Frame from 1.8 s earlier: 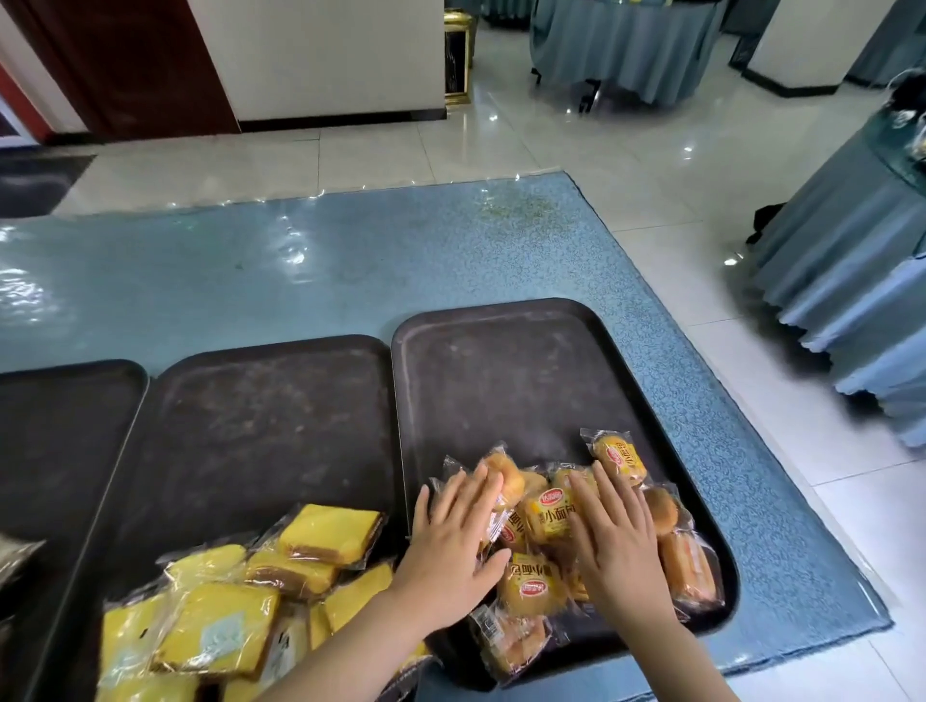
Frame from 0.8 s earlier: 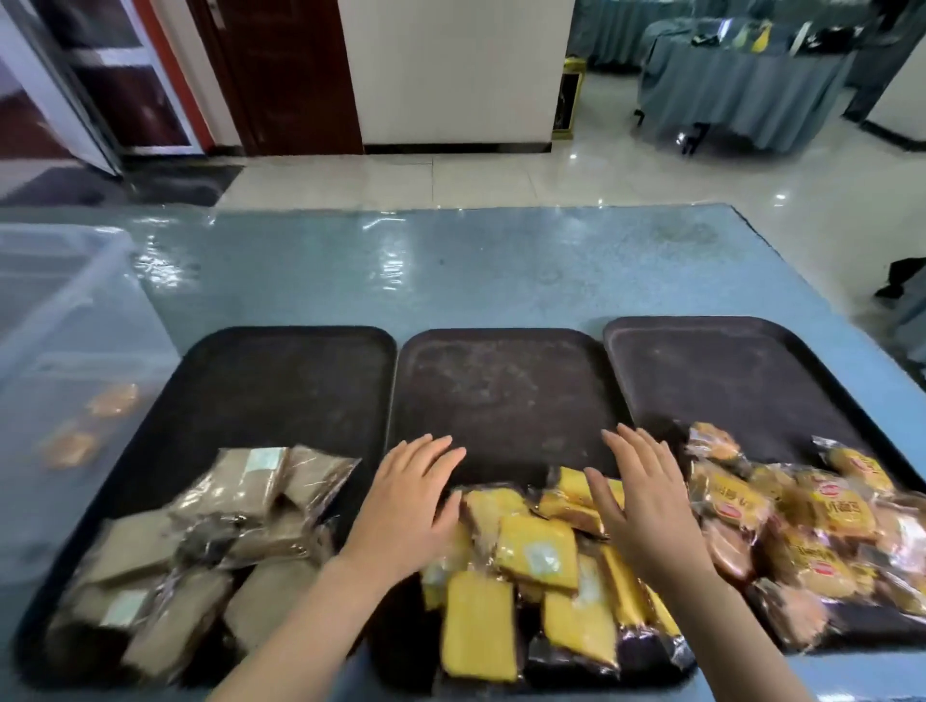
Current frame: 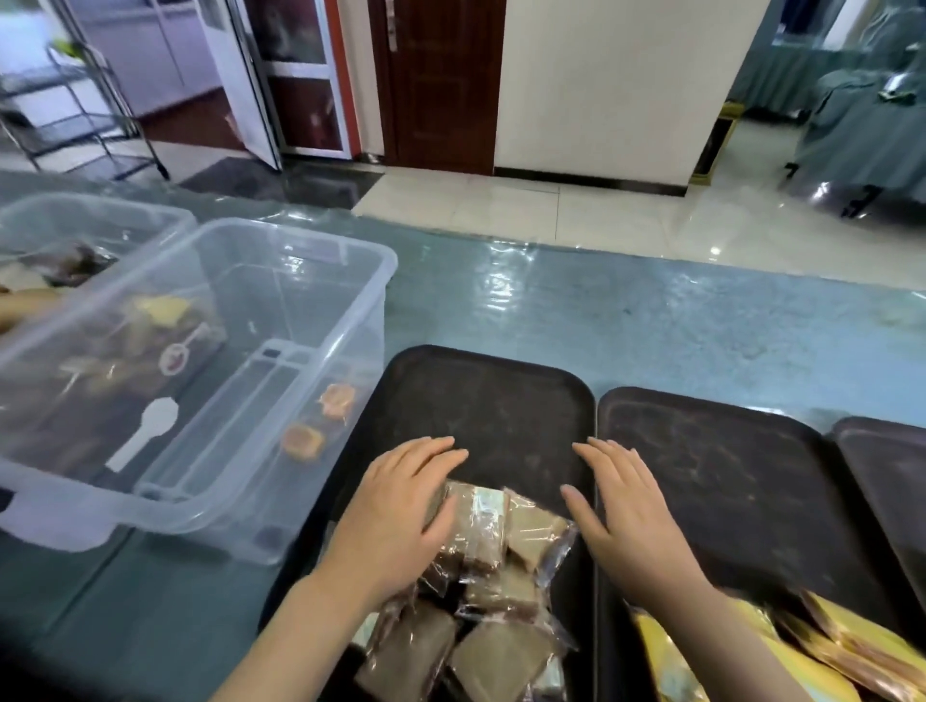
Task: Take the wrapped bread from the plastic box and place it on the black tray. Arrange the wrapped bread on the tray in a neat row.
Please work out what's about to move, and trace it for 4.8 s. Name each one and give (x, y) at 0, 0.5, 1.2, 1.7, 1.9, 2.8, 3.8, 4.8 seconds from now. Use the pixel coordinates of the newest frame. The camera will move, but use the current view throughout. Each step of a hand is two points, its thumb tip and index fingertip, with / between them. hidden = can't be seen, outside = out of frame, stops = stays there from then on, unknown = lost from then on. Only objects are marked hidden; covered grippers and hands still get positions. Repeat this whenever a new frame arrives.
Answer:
wrapped small bread bun: (301, 441) (301, 441) (301, 441) (300, 463) (293, 456) (261, 312) (644, 555) outside
wrapped small bread bun: (337, 400) (337, 400) (337, 400) (331, 414) (335, 419) (297, 261) (849, 604) outside
left hand: (454, 493)/(467, 451) (286, 347)/(313, 326) (283, 438)/(297, 409) (267, 452)/(275, 438) (262, 444)/(264, 432) (227, 293)/(217, 289) (655, 577)/(670, 581) outside
right hand: (564, 482)/(572, 437) (343, 335)/(361, 300) (334, 382)/(342, 372) (327, 399)/(328, 390) (329, 395)/(337, 392) (307, 278)/(308, 272) (880, 681)/(907, 697) outside

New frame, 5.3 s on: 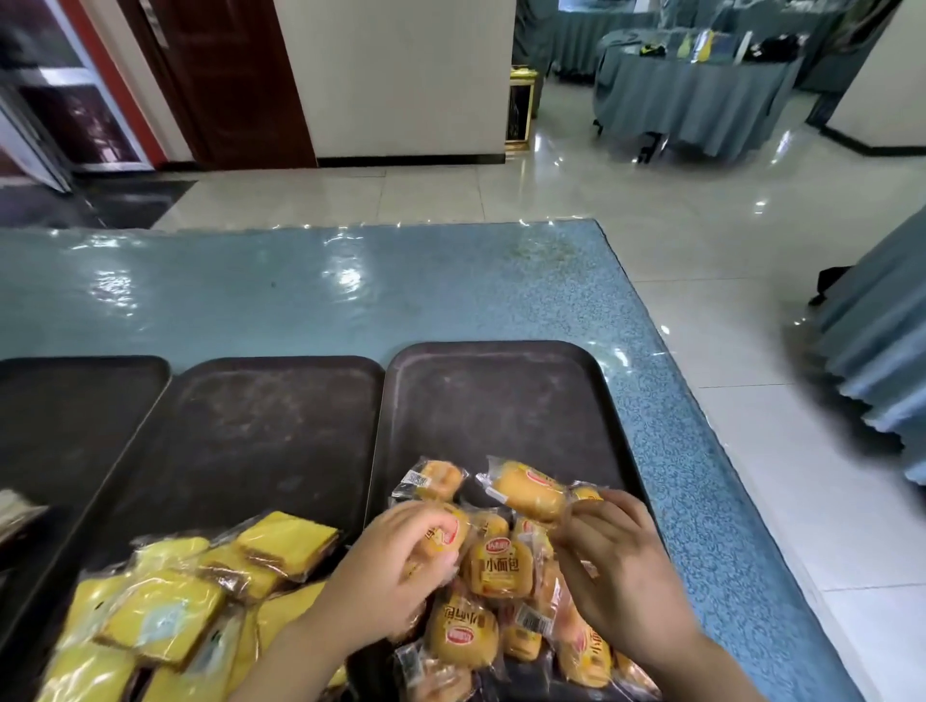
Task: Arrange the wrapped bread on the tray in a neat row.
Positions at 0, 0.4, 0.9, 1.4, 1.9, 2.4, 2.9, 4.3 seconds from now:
wrapped small bread bun: (527, 489) (457, 525) (451, 482) (452, 388) (438, 364) stops
wrapped small bread bun: (438, 479) (438, 479) (438, 479) (438, 479) (438, 479) (438, 479) (438, 475) (497, 358)
left hand: (455, 548)/(461, 530) (427, 443)/(461, 469) (438, 443)/(450, 447) (425, 380)/(421, 380) (422, 375)/(418, 368) (415, 385)/(405, 360) (409, 453)/(416, 445) (487, 396)/(483, 357)
right hand: (555, 538)/(556, 544) (513, 540)/(511, 542) (483, 460)/(478, 450) (473, 390)/(473, 392) (453, 369)/(455, 367) (456, 385)/(461, 370) (447, 465)/(445, 450) (512, 355)/(503, 365)

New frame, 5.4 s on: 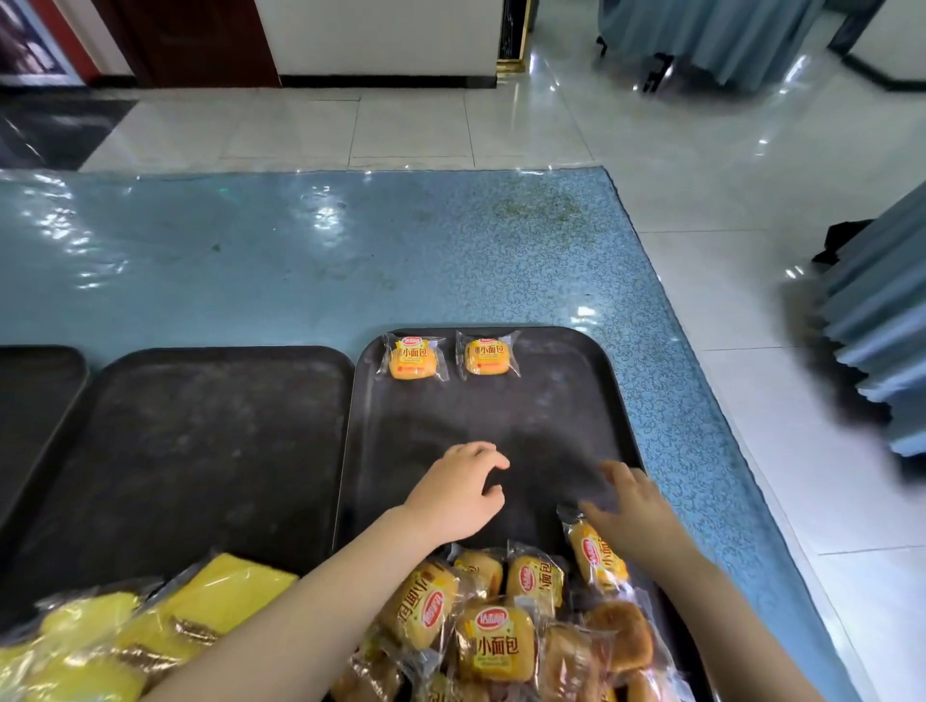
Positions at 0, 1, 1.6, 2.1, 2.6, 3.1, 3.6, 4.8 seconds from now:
wrapped small bread bun: (596, 554) (587, 474) (552, 448) (571, 371) (560, 356) stops
wrapped small bread bun: (619, 634) (619, 634) (619, 634) (619, 634) (619, 634) (619, 634) (612, 616) (470, 522)
left hand: (499, 480)/(507, 456) (579, 528)/(574, 463) (508, 424)/(526, 422) (463, 449)/(463, 416) (452, 466)/(456, 427) (433, 489)/(446, 471) (463, 560)/(480, 559) (459, 537)/(454, 499)
right hand: (581, 504)/(599, 468) (581, 467)/(606, 438) (564, 457)/(569, 451) (577, 370)/(588, 380) (569, 355)/(583, 369) (572, 452)/(587, 439) (612, 587)/(637, 584) (519, 492)/(500, 511)

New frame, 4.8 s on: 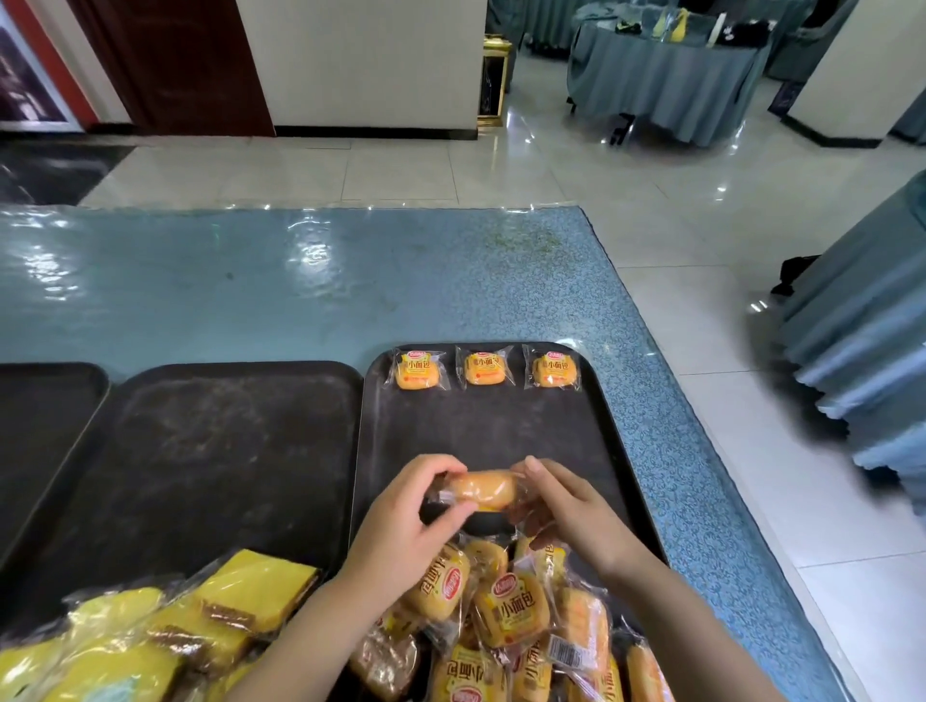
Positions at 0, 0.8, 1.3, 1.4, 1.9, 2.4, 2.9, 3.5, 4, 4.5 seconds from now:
wrapped small bread bun: (438, 582) (438, 582) (438, 582) (438, 582) (438, 582) (438, 582) (438, 582) (439, 573) (450, 479) (480, 447)
wrapped small bread bun: (482, 489) (415, 426) (411, 409) (422, 410) (412, 412) stops
left hand: (473, 499)/(468, 469) (395, 432)/(402, 434) (397, 438)/(389, 434) (387, 440)/(372, 425) (407, 443)/(398, 392) (399, 449)/(391, 396) (419, 508)/(430, 504) (444, 546)/(447, 498) (435, 481)/(419, 470) (464, 471)/(444, 440)
right hand: (523, 460)/(506, 481) (438, 401)/(438, 410) (425, 420)/(428, 417) (438, 421)/(438, 419) (437, 396)/(435, 396) (455, 423)/(454, 411) (457, 538)/(462, 537) (458, 545)/(461, 532) (486, 496)/(495, 479) (504, 455)/(508, 453)

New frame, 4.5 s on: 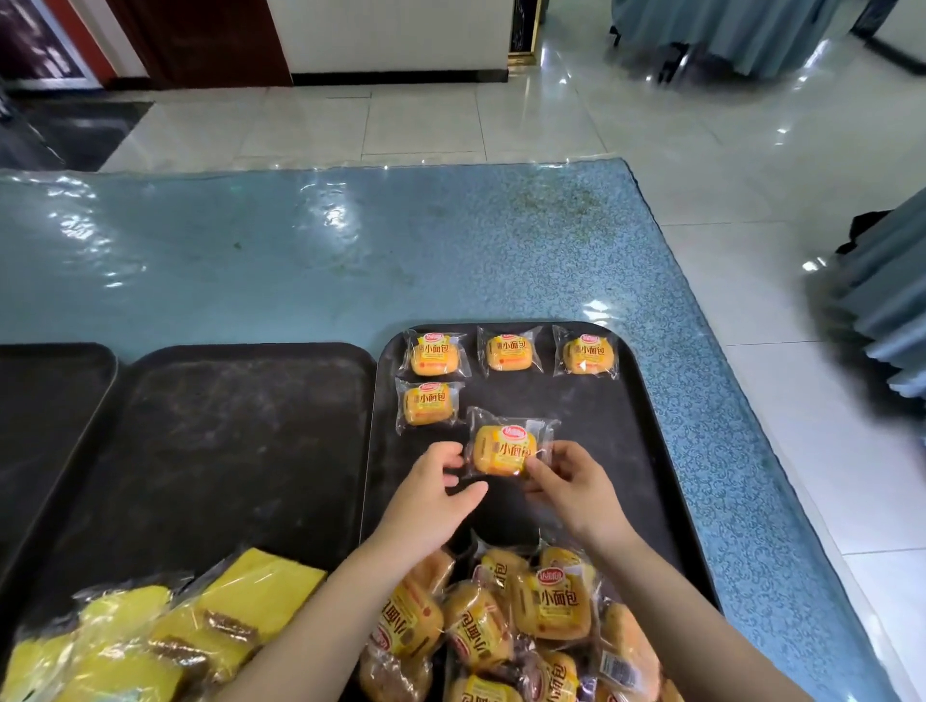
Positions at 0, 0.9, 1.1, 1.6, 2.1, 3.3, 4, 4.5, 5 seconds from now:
wrapped small bread bun: (503, 449) (512, 399) stops
wrapped small bread bun: (553, 602) (553, 602) (553, 602) (550, 601) (559, 537) (593, 396) stops
wrapped small bread bun: (625, 647) (625, 647) (625, 647) (625, 647) (625, 647) (625, 647) (621, 634) (613, 623) (589, 620)
left hand: (484, 480)/(464, 440) (508, 471)/(508, 420) (518, 508)/(526, 488) (540, 601)/(516, 544) (548, 551)/(537, 511) (572, 561)/(567, 515) (560, 585)/(565, 541) (581, 636)/(601, 559) (584, 634)/(579, 555)
right hand: (530, 460)/(535, 457) (561, 422)/(569, 405) (567, 492)/(566, 486) (565, 608)/(575, 550) (588, 563)/(616, 517) (609, 404)/(631, 411) (606, 667)/(611, 579) (627, 619)/(627, 595) (610, 603)/(585, 592)

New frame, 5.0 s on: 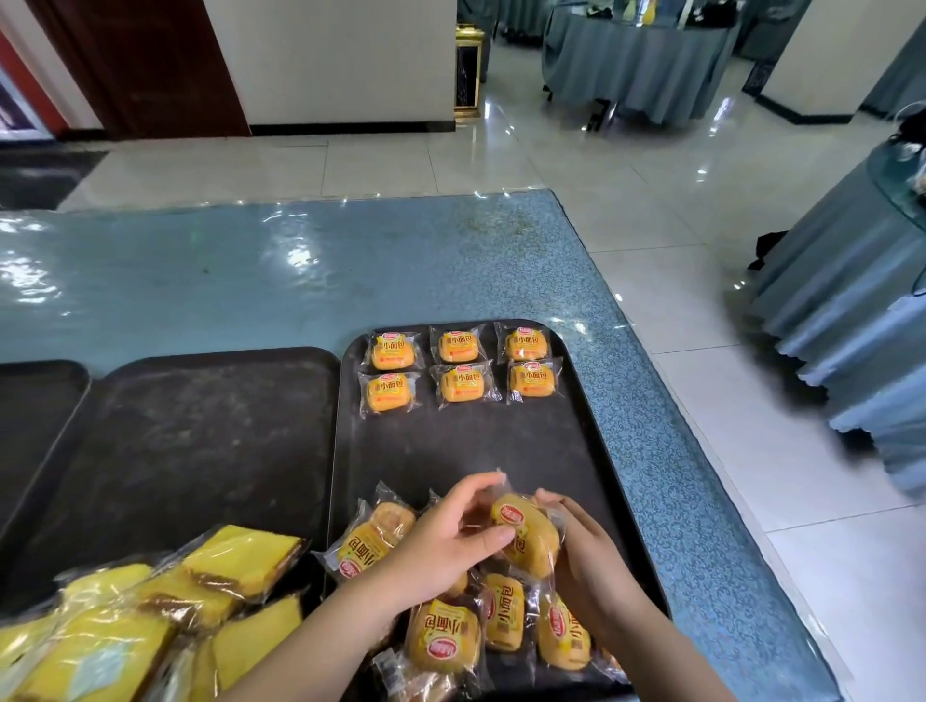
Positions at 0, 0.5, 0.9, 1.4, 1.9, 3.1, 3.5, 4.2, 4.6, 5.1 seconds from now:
wrapped small bread bun: (524, 533) (420, 462) (394, 438) stops
wrapped small bread bun: (459, 531) (459, 531) (459, 531) (459, 531) (457, 530) (472, 426) stops
wrapped small bread bun: (507, 526) (507, 526) (507, 526) (507, 526) (507, 526) (507, 526) (499, 523) (484, 516) (565, 488) (555, 445)
wrapped small bread bun: (438, 566) (438, 566) (438, 566) (438, 566) (438, 566) (440, 567) (437, 541) hidden hidden (526, 529)
left hand: (514, 529)/(509, 474) (419, 458)/(381, 424) (394, 467)/(385, 420) (403, 466)/(393, 429) (422, 494)/(435, 489) (446, 538)/(444, 519) (432, 526)/(424, 508) (481, 481)/(487, 443) (550, 512)/(539, 500) (544, 444)/(525, 423)
right hand: (533, 503)/(516, 504) (436, 463)/(448, 457) (405, 432)/(418, 429) (415, 431)/(428, 419) (455, 497)/(457, 496) (493, 421)/(507, 418) (478, 507)/(478, 495) (477, 513)/(491, 492) (579, 500)/(587, 470) (583, 444)/(589, 452)

